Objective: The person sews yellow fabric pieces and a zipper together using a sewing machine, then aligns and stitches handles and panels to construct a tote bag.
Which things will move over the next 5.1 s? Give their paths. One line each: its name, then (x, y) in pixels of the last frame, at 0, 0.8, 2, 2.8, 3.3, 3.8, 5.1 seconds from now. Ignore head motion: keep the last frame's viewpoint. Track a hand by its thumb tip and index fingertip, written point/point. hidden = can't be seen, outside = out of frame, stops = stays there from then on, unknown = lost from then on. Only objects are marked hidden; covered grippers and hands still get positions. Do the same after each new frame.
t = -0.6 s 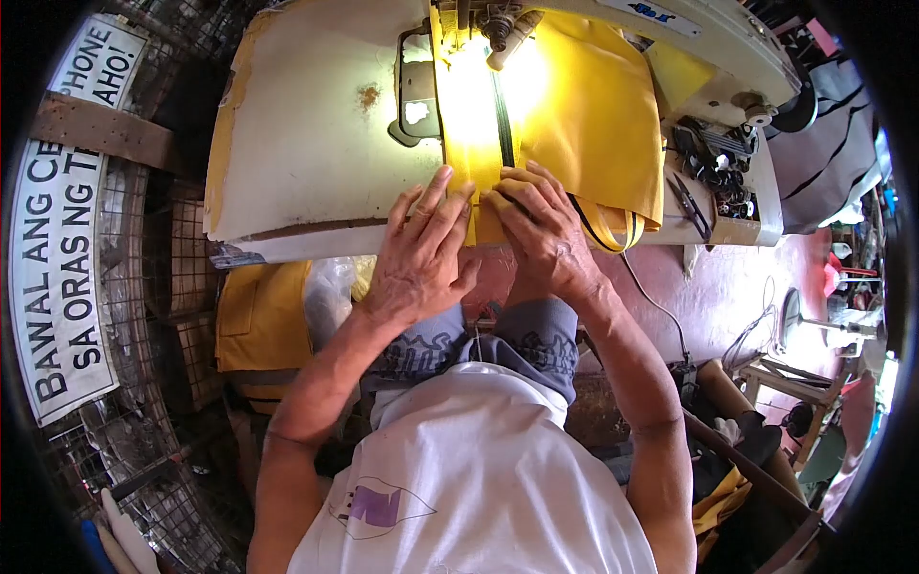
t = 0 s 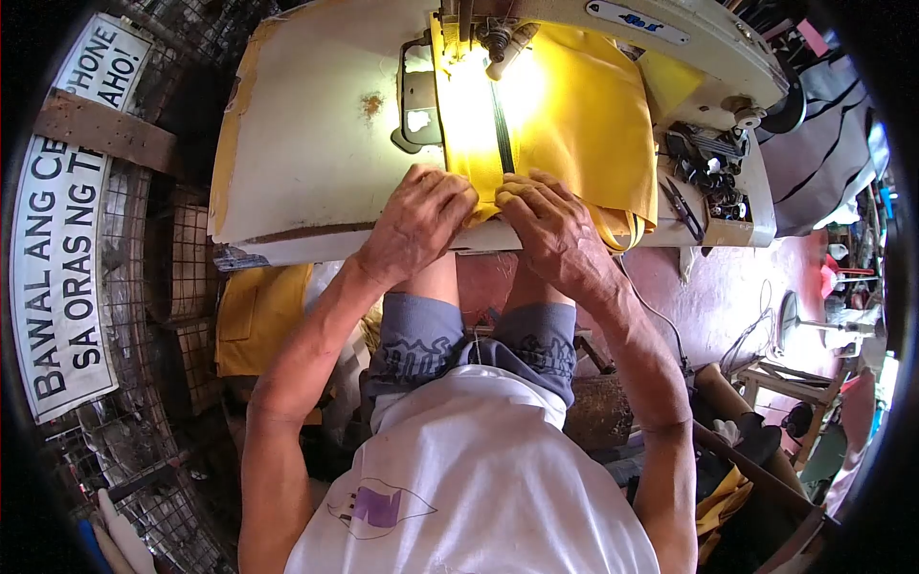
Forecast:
yellow fabric tote bag with black zipper and handles: (543, 125) (563, 83) (539, 123) stops
left hand: (458, 220)/(472, 193) (465, 77)/(475, 51) (444, 223)/(463, 205) (453, 221)/(461, 204) (453, 223)/(458, 207) (450, 161)/(453, 134) (448, 155)/(454, 120)
right hand: (515, 236)/(501, 197) (544, 144)/(544, 117) (488, 265)/(472, 229) (492, 260)/(484, 222) (491, 251)/(480, 214) (485, 259)/(471, 217) (479, 231)/(463, 187)

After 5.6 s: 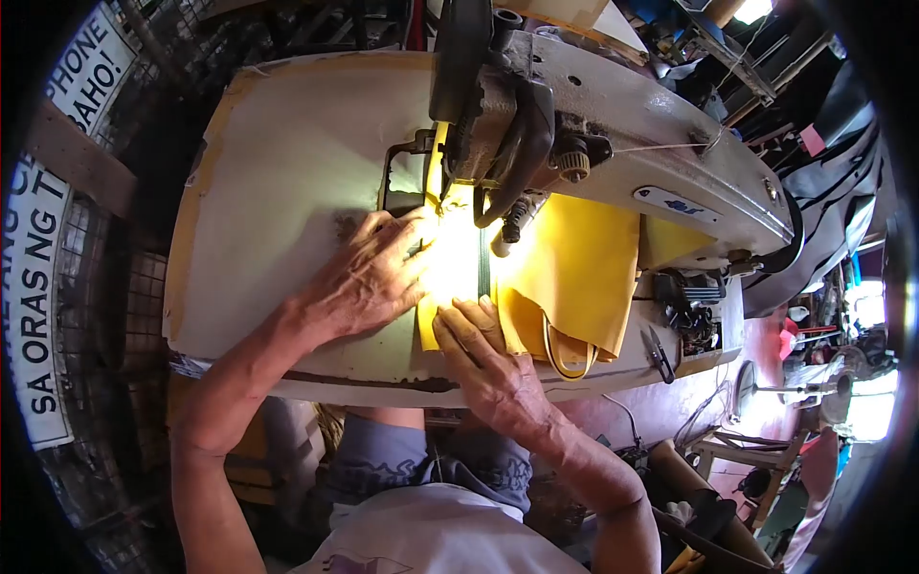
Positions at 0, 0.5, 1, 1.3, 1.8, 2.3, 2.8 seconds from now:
yellow fabric tote bag with black zipper and handles: (528, 270) (523, 264) (526, 262) (529, 257) (530, 255) (537, 236) (537, 231)
left hand: (428, 289)/(439, 254) (429, 289)/(442, 257) (423, 276)/(438, 251) (425, 282)/(441, 260) (429, 290)/(438, 260) (428, 260)/(435, 241) (425, 212)/(433, 196)
right hand: (466, 364)/(440, 327) (471, 344)/(444, 298) (476, 318)/(447, 273) (472, 315)/(449, 276) (459, 339)/(449, 297) (452, 311)/(455, 268) (470, 342)/(456, 282)

